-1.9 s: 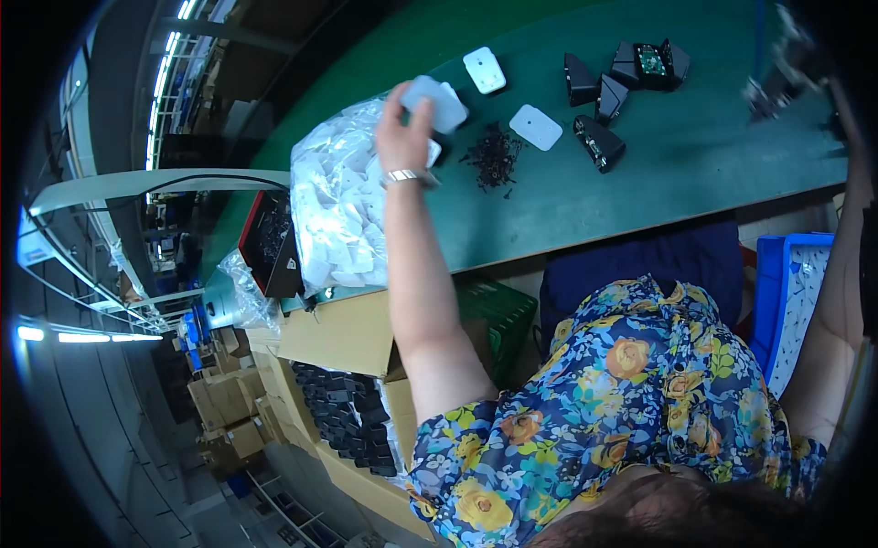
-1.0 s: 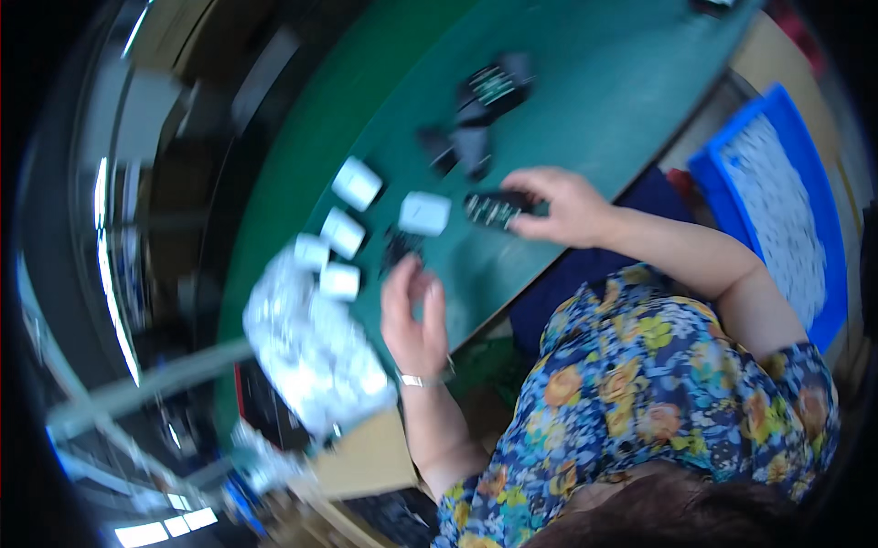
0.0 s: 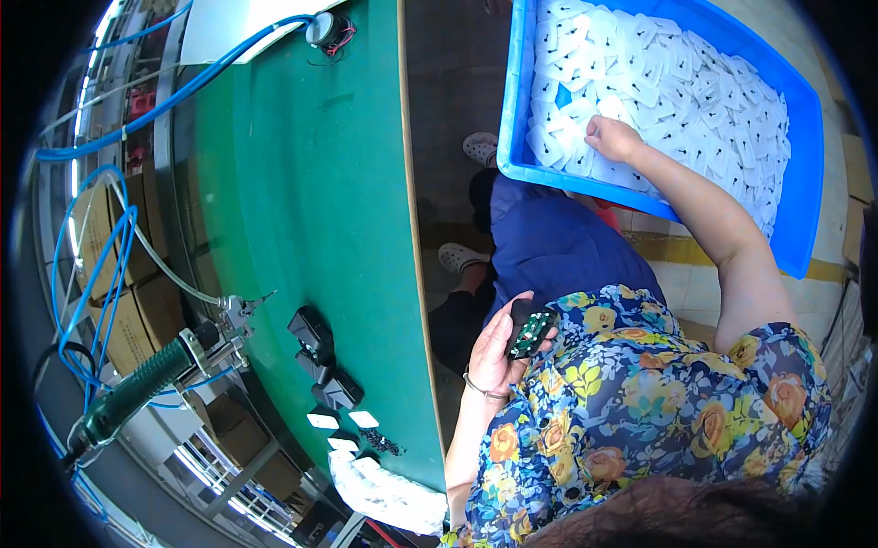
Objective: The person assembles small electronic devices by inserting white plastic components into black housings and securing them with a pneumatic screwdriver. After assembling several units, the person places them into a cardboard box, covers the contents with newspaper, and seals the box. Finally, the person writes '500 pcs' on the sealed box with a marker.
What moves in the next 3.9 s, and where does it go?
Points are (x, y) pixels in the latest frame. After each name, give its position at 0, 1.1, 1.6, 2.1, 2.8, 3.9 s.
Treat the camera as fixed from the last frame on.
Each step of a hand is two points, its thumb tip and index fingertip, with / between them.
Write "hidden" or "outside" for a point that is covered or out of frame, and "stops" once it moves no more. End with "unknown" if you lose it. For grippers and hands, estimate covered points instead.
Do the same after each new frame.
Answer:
black housing with circuit board: (530, 329) (511, 303) (469, 298) (491, 284) (469, 310) (481, 305)
white plastic cover: hidden (484, 273) (479, 272) (470, 301) (457, 338) (463, 327)
green pneumatic screwdriver: (162, 367) (162, 367) (162, 367) (162, 367) hidden (279, 428)
left hand: (502, 315)/(528, 296) (448, 315)/(475, 273) (475, 321)/(407, 313) (500, 311)/(432, 296) (465, 346)/(425, 321) (459, 330)/(443, 303)
right hand: (588, 140)/(593, 135) (532, 243)/(461, 219) (484, 207)/(431, 256) (477, 235)/(431, 273) (467, 337)/(438, 308) (181, 327)/(179, 303)

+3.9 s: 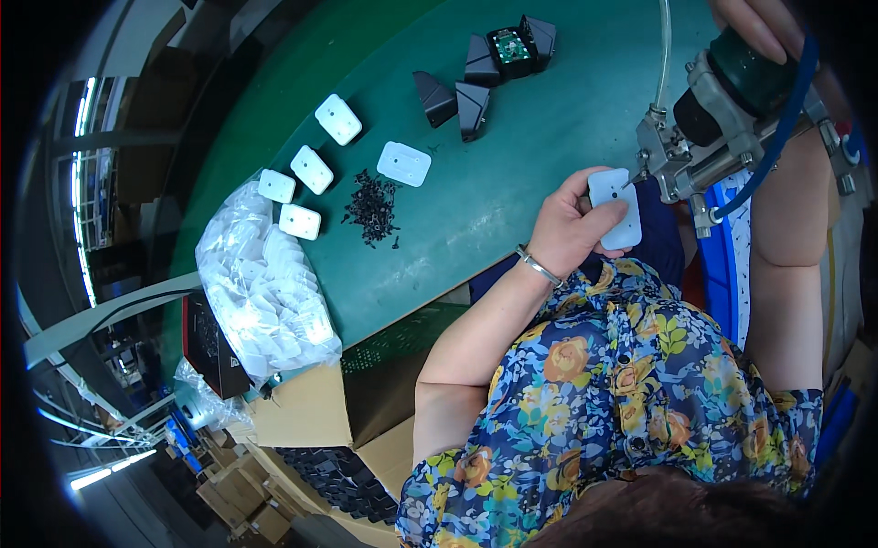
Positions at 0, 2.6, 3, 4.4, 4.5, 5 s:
black housing with circuit board: (599, 210) (548, 202) (591, 203) (340, 103) (369, 71) (388, 80)
white plastic cover: (615, 208) (560, 195) (604, 197) (351, 98) (380, 67) (388, 74)
black housing with circuit board: (540, 37) (540, 37) (540, 37) (540, 37) (540, 37) (563, 39)
green pneumatic screwdriver: (741, 79) hidden (752, 142) outside hidden hidden
left hand: (622, 207)/(617, 176) (570, 195)/(561, 165) (591, 189)/(595, 166) (361, 78)/(340, 71) (373, 66)/(353, 58) (395, 103)/(364, 77)

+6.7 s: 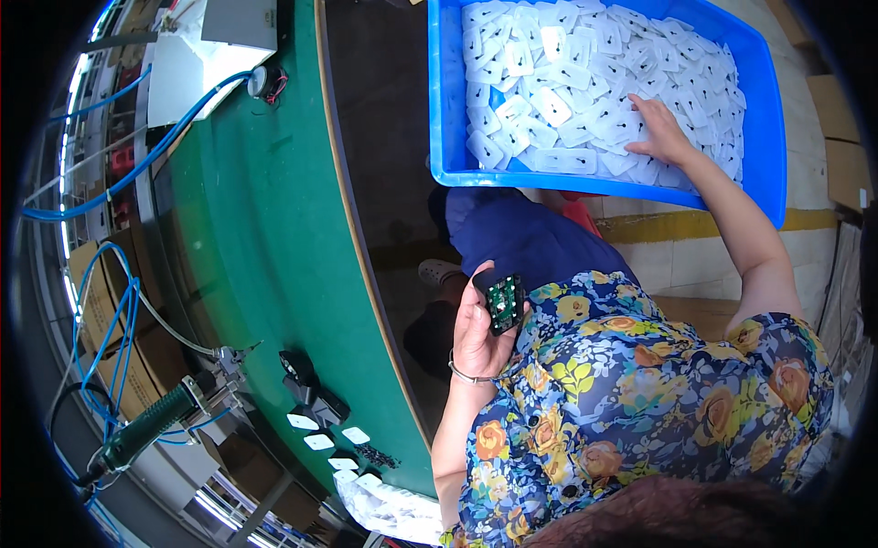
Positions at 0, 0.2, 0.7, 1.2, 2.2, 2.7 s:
black housing with circuit board: (501, 300) (501, 300) (514, 300) (480, 339) (422, 317) (424, 322)
white plastic cover: hidden hidden (525, 226) (473, 281) (423, 283) hidden
left hand: (474, 310)/(489, 263) (472, 311)/(488, 264) (488, 321)/(506, 257) (455, 361)/(479, 292) (456, 307)/(394, 304) (460, 316)/(393, 307)
right hand: (635, 145)/(630, 96) (636, 149)/(631, 98) (547, 246)/(497, 183) (469, 229)/(425, 249) (448, 258)/(388, 269) (453, 287)/(393, 270)

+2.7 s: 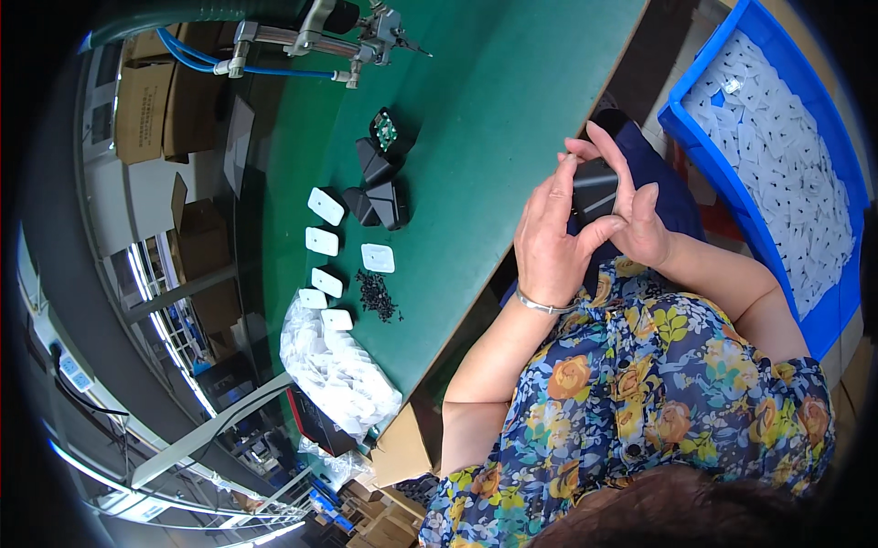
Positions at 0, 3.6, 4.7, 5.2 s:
black housing with circuit board: (594, 192) (452, 267) (460, 275) (426, 325)
white plastic cover: hidden (459, 261) (465, 269) (428, 325)
left hand: (609, 215)/(570, 159) (507, 207)/(510, 181) (521, 208)/(527, 180) (509, 218)/(494, 191)

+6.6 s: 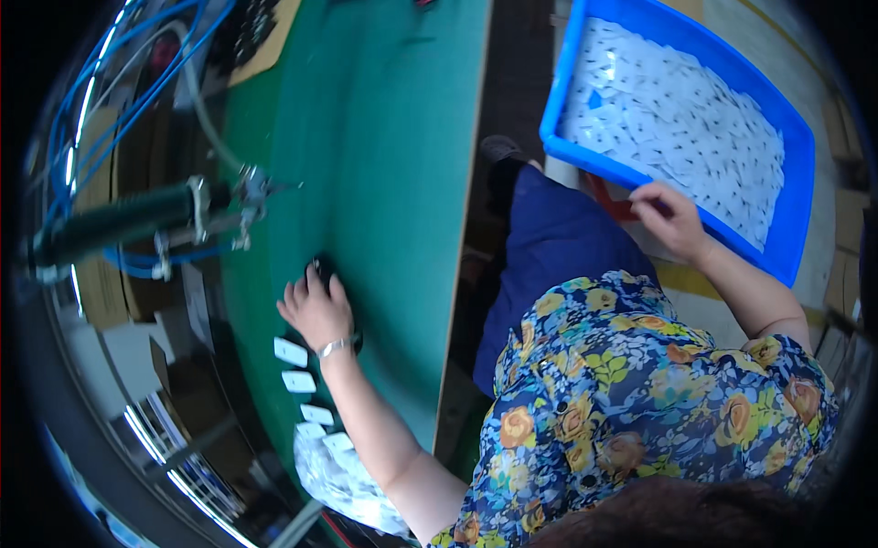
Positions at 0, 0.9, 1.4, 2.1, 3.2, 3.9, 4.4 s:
black housing with circuit board: (320, 271) (497, 314) (514, 305) (518, 313) (472, 281) (485, 280) (440, 327)
white plastic cover: hidden hidden (639, 125) (533, 255) (482, 252) (469, 287) (459, 314)
left hand: (334, 279)/(311, 267) (512, 343)/(470, 291) (522, 330)/(489, 278) (535, 334)/(515, 271) (489, 299)/(449, 258) (502, 299)/(464, 256) (472, 327)/(425, 285)
right hand: (641, 210)/(637, 200) (627, 139)/(641, 132) (635, 120)/(636, 123) (524, 234)/(510, 241) (477, 194)/(439, 248) (481, 214)/(439, 248) (470, 303)/(437, 275)

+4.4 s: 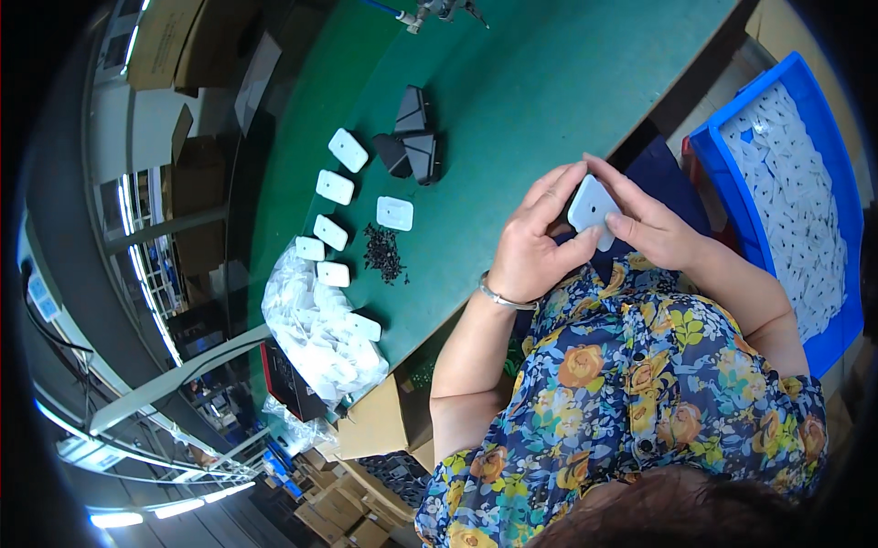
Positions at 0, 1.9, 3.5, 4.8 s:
black housing with circuit board: (576, 212) (577, 210) (564, 195) (575, 196)
white plastic cover: (594, 212) (594, 205) (582, 185) (593, 186)
green pneumatic screwdriver: (442, 8) outside hidden hidden
left hand: (600, 232)/(584, 164) (591, 199)/(580, 168) (569, 179)/(568, 154) (576, 180)/(577, 155)

